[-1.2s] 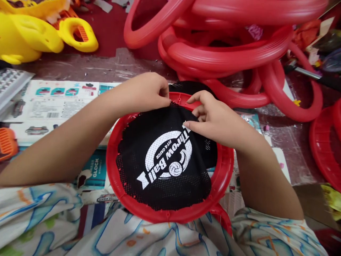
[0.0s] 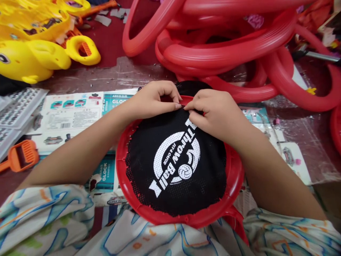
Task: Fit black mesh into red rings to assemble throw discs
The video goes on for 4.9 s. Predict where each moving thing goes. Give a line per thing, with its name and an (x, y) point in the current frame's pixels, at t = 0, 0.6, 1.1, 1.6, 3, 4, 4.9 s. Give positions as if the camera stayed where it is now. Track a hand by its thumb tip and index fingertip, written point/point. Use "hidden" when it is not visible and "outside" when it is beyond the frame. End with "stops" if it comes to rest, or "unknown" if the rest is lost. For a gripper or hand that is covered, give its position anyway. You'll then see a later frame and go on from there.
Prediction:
black Throw Ball mesh: (177, 159) (178, 156) (178, 157) (173, 163) (185, 155) (182, 159) (182, 157)
left hand: (180, 106)/(176, 106) (176, 102)/(175, 103) (176, 102)/(175, 104) (165, 109)/(164, 110) (180, 100)/(176, 103) (186, 111)/(187, 110) (181, 102)/(178, 106)
right hand: (191, 108)/(183, 110) (191, 106)/(185, 108) (192, 107)/(185, 106) (189, 121)/(186, 120) (194, 104)/(186, 105) (199, 113)/(192, 110) (196, 103)/(188, 100)

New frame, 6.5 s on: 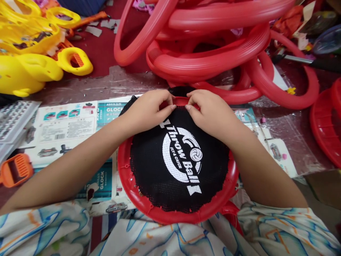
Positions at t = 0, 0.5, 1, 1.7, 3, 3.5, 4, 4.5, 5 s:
left hand: (175, 107)/(169, 110) (173, 105)/(168, 109) (171, 105)/(167, 110) (169, 107)/(167, 111) (175, 106)/(170, 110) (171, 107)/(169, 112) (167, 110)/(162, 113) (176, 109)/(173, 112) (171, 108)/(169, 112)
right hand: (189, 105)/(186, 107) (185, 106)/(184, 109) (187, 105)/(186, 107) (191, 107)/(192, 109) (186, 105)/(185, 107) (188, 106)/(185, 110) (193, 121)/(196, 122) (187, 107)/(188, 110) (191, 108)/(187, 111)

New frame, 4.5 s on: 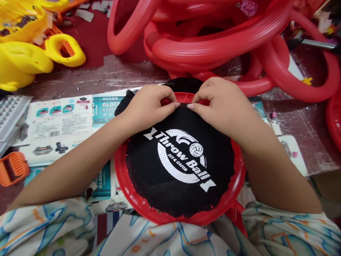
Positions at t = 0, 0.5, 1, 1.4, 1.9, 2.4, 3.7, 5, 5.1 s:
black Throw Ball mesh: (181, 159) (180, 157) (180, 157) (176, 159) (176, 162) (174, 161) (176, 157) stops
red ring frame with pegs: (180, 159) (178, 158) (178, 158) (177, 159) (176, 162) (173, 162) (175, 159) stops
left hand: (178, 103)/(175, 106) (172, 102)/(171, 107) (172, 102)/(171, 105) (167, 106)/(166, 105) (177, 111)/(177, 109) (174, 109)/(170, 111) (169, 99)/(166, 102) (170, 99)/(171, 99) (174, 100)/(176, 98)
right hand: (190, 101)/(191, 105) (194, 102)/(191, 106) (194, 99)/(190, 104) (196, 113)/(199, 115) (217, 111)/(215, 114) (201, 114)/(207, 118) (198, 102)/(201, 108) (198, 100)/(193, 103) (191, 104)/(187, 105)

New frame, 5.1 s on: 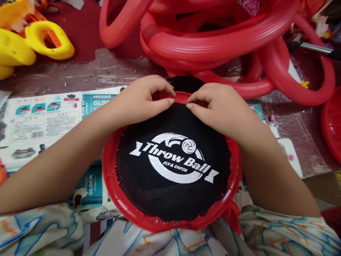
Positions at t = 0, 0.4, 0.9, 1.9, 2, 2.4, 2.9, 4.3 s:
black Throw Ball mesh: (174, 160) (174, 159) (175, 159) (176, 165) (175, 166) (175, 167) (77, 152) hidden
red ring frame with pegs: (172, 161) (173, 161) (173, 162) (173, 173) (175, 172) (172, 174) (79, 162) hidden
left hand: (172, 100)/(174, 98) (174, 101)/(171, 105) (173, 96)/(170, 99) (174, 226)/(189, 210) (151, 194)/(157, 175) (99, 166)/(115, 135) outside unknown
right hand: (190, 105)/(185, 105) (189, 101)/(186, 106) (190, 101)/(188, 105) (232, 165)/(236, 152) (233, 160)/(237, 149) (243, 164)/(239, 155) (147, 8)/(159, 17) unknown

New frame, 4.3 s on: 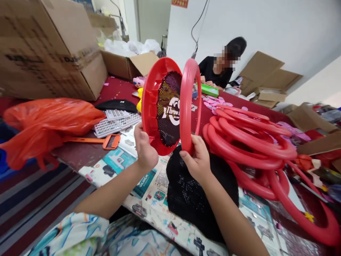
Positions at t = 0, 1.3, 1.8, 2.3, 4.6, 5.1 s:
black Throw Ball mesh: (170, 109) hidden (177, 119) (168, 124) (187, 177) (180, 161)
red ring frame with pegs: (161, 107) (165, 112) (166, 113) (162, 117) (181, 216) (173, 178)
smooth red cover ring: (191, 108) (173, 112) (173, 113) (164, 120) (184, 194) (175, 168)
left hand: (142, 131)/(152, 121) (171, 157)/(166, 136) (180, 154)/(169, 138) (146, 146)/(131, 129) unknown
right hand: (181, 150)/(182, 133) (169, 160)/(166, 140) (169, 156)/(167, 139) (182, 144)/(200, 118) (217, 240)/(220, 185) (177, 199)/(188, 166)

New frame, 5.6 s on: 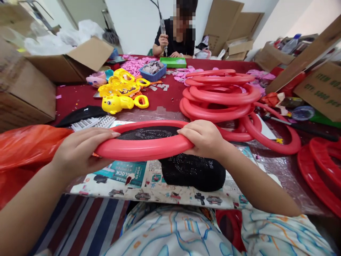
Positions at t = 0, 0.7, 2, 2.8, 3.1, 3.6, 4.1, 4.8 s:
black Throw Ball mesh: (149, 133) (142, 138) (142, 137) (144, 137) (144, 136) (125, 147) (128, 142) (136, 147)
red ring frame with pegs: (145, 145) (137, 149) (140, 154) (144, 151) (141, 148) (113, 165) (127, 159) (130, 164)
smooth red cover ring: (145, 138) (137, 143) (139, 144) (143, 143) (141, 142) (114, 156) (128, 150) (130, 154)
left hand: (117, 155)/(119, 140) (113, 160)/(112, 150) (133, 164)/(127, 142) (123, 162)/(120, 142) (125, 159)/(123, 139) unknown
right hand: (177, 146)/(177, 135) (176, 142)/(174, 134) (154, 163)/(154, 130) (171, 150)/(164, 127) (170, 146)/(171, 136) (172, 144)/(169, 132) (146, 153)/(146, 139) (155, 166)/(149, 149)

